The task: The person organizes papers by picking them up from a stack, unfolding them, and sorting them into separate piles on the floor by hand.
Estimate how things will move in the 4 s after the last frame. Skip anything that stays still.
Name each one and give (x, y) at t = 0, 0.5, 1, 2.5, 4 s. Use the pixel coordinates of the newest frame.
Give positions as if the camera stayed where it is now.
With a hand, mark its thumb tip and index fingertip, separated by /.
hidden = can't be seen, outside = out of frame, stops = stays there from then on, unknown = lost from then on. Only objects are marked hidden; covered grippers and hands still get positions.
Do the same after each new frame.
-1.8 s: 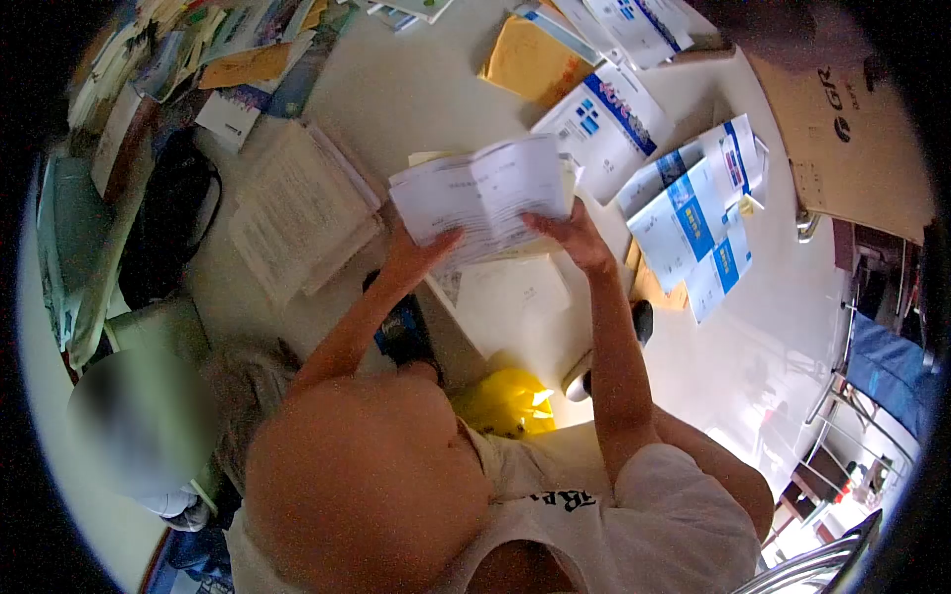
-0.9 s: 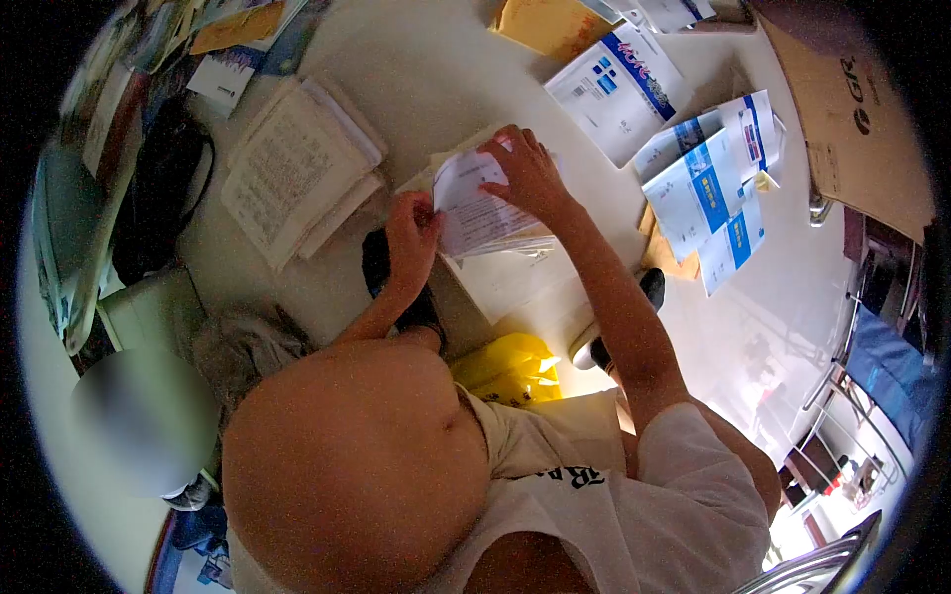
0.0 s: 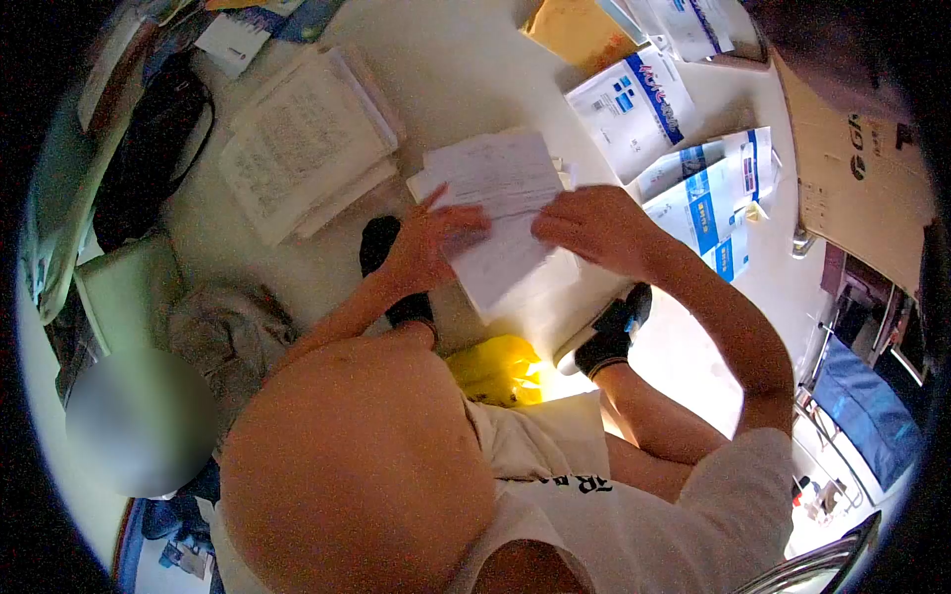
white creased sheet with handwriting: (495, 220) (539, 293) (393, 116) (361, 140) (649, 149)
white creased printed sheet: hidden (512, 155) (512, 155) (496, 143) (759, 335)
left hand: (467, 252)/(477, 206) (510, 294)/(544, 269) (366, 144)/(358, 130) (336, 168)/(325, 149) (691, 293)/(674, 277)
right hand: (560, 249)/(551, 234) (616, 299)/(613, 289) (527, 137)/(548, 126) (522, 141)/(528, 132) (698, 308)/(695, 305)

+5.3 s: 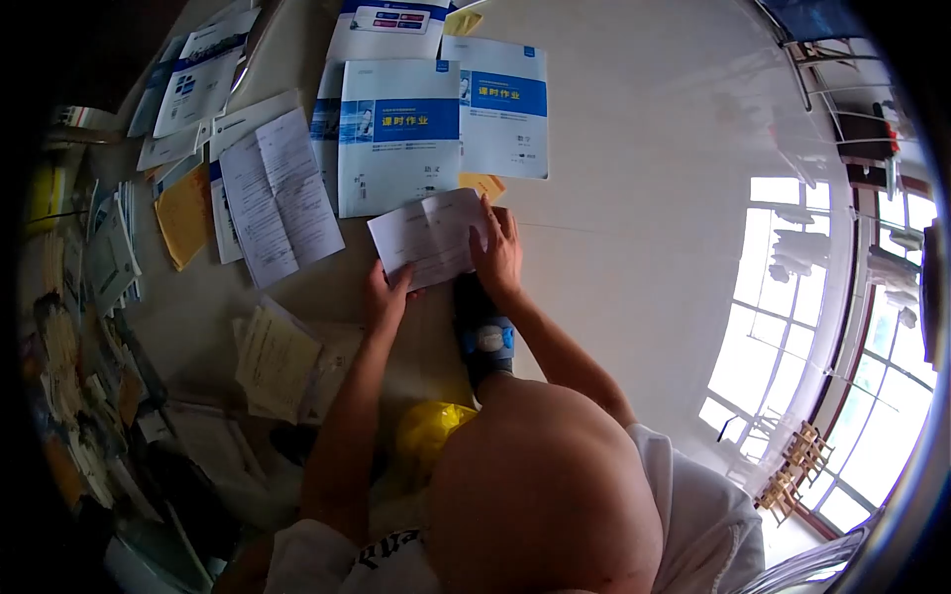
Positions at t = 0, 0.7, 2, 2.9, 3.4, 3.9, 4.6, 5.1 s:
white creased printed sheet: (431, 238) (430, 232) (399, 162) (375, 159) stops
yellowed exam sheet: (276, 361) (276, 361) (276, 361) (276, 361) (275, 360) (274, 365) (252, 351) (253, 353)
left hand: (410, 263)/(402, 259) (413, 263)/(397, 252) (357, 192)/(309, 161) (230, 447)/(229, 437) (284, 400)/(252, 390) (282, 396)/(244, 393) (224, 398)/(215, 374) (219, 395)/(209, 366)
right hand: (476, 231)/(486, 196) (483, 226)/(485, 211) (434, 146)/(437, 129) (299, 264)/(289, 247) (294, 346)/(275, 322) (287, 356)/(280, 342) (240, 309)/(237, 292) (253, 306)/(251, 265)

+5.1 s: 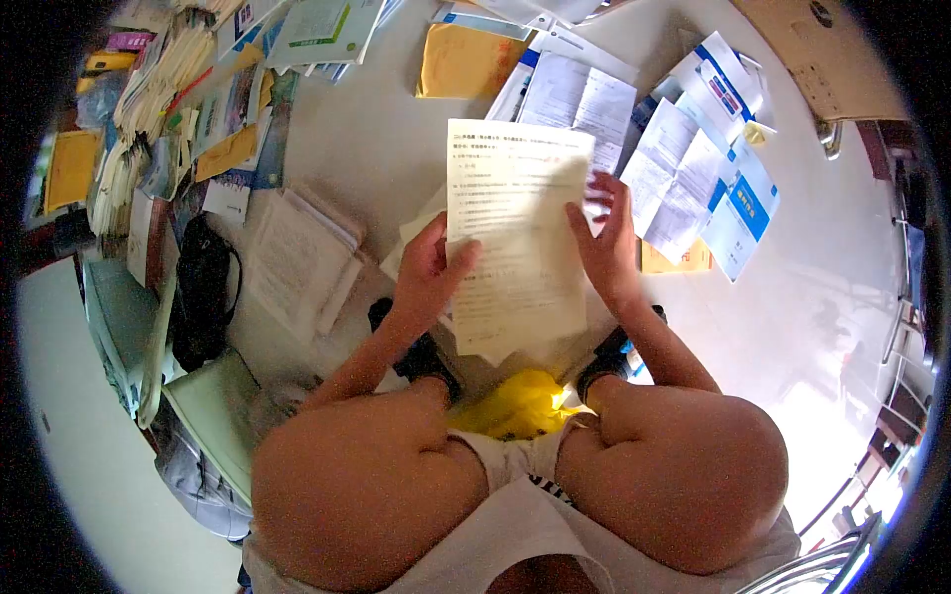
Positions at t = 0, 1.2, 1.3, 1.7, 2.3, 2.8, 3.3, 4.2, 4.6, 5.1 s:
yellowed exam sheet: (519, 235) (537, 223) (536, 223) (529, 228) (565, 228) (735, 251) (726, 240) stops
yellowed exam sheet with illustration: hidden hidden hidden hidden (441, 239) (441, 239) (441, 239) (463, 249) stops
left hand: (478, 244)/(477, 209) (494, 228)/(492, 217) (493, 227)/(492, 219) (488, 224)/(489, 217) (499, 249)/(504, 246) (418, 266)/(408, 249) (418, 267)/(395, 243) (412, 272)/(414, 257) (435, 274)/(419, 256) (438, 274)/(420, 255)
right hand: (572, 205)/(598, 177) (590, 207)/(570, 209) (590, 207)/(572, 208) (584, 217)/(570, 206) (610, 227)/(606, 213) (755, 255)/(759, 251) (755, 249)/(776, 245) (506, 244)/(507, 213) (503, 241)/(508, 209) (492, 225)/(491, 191)

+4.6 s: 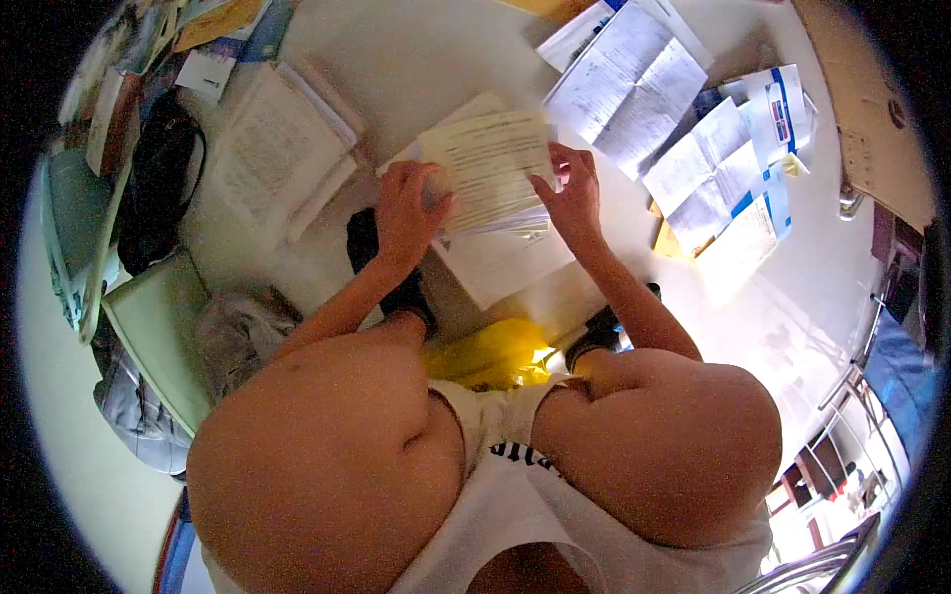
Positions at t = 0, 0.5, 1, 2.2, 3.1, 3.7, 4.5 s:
yellowed exam sheet with illustration: (487, 168) (487, 169) (487, 171) (496, 203) (503, 203) (497, 173) (642, 192)
left hand: (447, 195)/(435, 169) (449, 195)/(435, 168) (450, 195)/(436, 166) (455, 241)/(466, 229) (446, 233)/(454, 221) (437, 144)/(425, 137) (645, 182)/(645, 176)
right hand: (537, 178)/(553, 146) (533, 157)/(546, 120) (511, 144)/(530, 113) (554, 171)/(561, 140) (567, 164)/(564, 168) (582, 188)/(582, 191) (662, 209)/(648, 203)

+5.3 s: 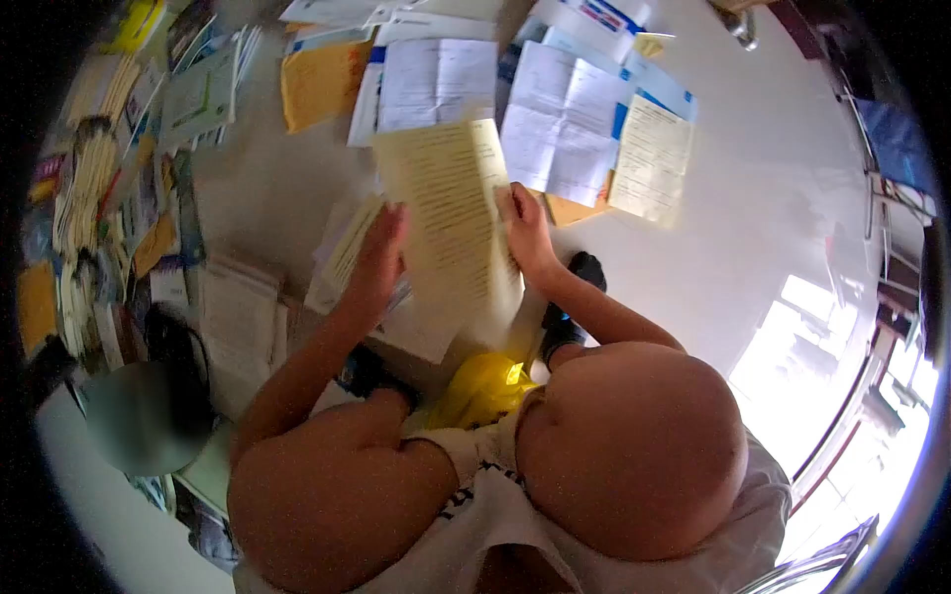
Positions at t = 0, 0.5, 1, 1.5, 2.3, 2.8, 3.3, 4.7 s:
yellowed exam sheet with illustration: (450, 230) (555, 123) stops
yellowed folded text sheet: (349, 249) (349, 249) (349, 249) (349, 249) (349, 249) (357, 257) (358, 260) (333, 266)
left hand: (410, 212)/(417, 196) (526, 113)/(509, 86) (533, 123)/(523, 93) (531, 131)/(526, 92) (317, 319)/(314, 307) (357, 297)/(333, 293) (330, 293)/(334, 286) (348, 287)/(323, 277)
right hand: (499, 195)/(501, 204) (603, 132)/(602, 131) (609, 122)/(620, 111) (604, 125)/(621, 114) (413, 223)/(407, 202) (398, 243)/(390, 212) (398, 241)/(391, 210) (367, 260)/(341, 212)

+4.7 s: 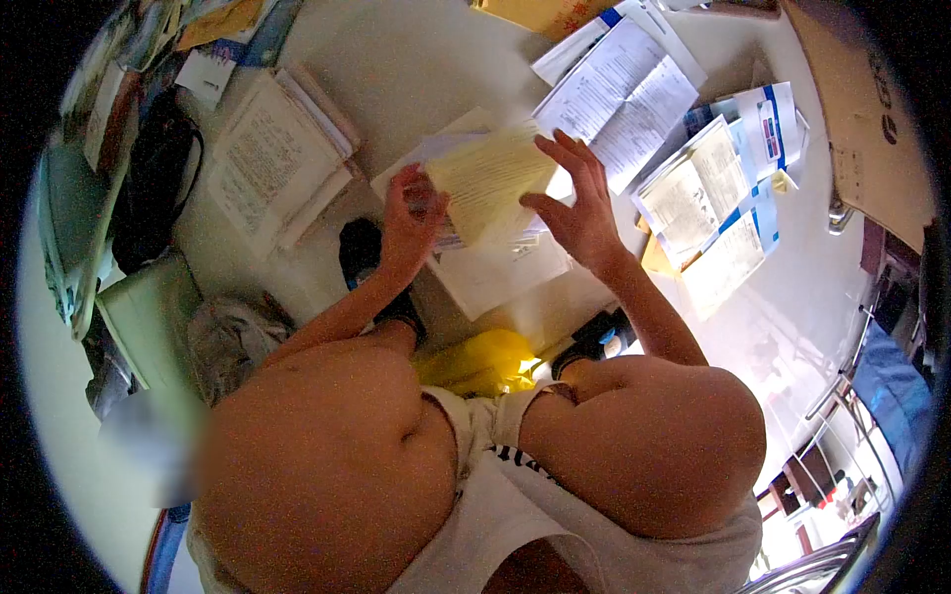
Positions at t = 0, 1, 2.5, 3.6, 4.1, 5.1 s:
yellowed folded text sheet: (489, 183) (569, 249) (748, 341) (737, 335) stops
white folded sheet with red marks: hidden (456, 162) (456, 162) (479, 184) (472, 177) (484, 193)
left hand: (451, 202)/(421, 171) (536, 247)/(534, 199) (477, 203)/(452, 166) (469, 211)/(455, 167) (488, 220)/(500, 201) (460, 205)/(425, 145)
right hand: (524, 201)/(542, 139) (655, 231)/(670, 218) (758, 316)/(771, 315) (545, 180)/(560, 150) (552, 189)/(564, 160) (585, 215)/(602, 210)

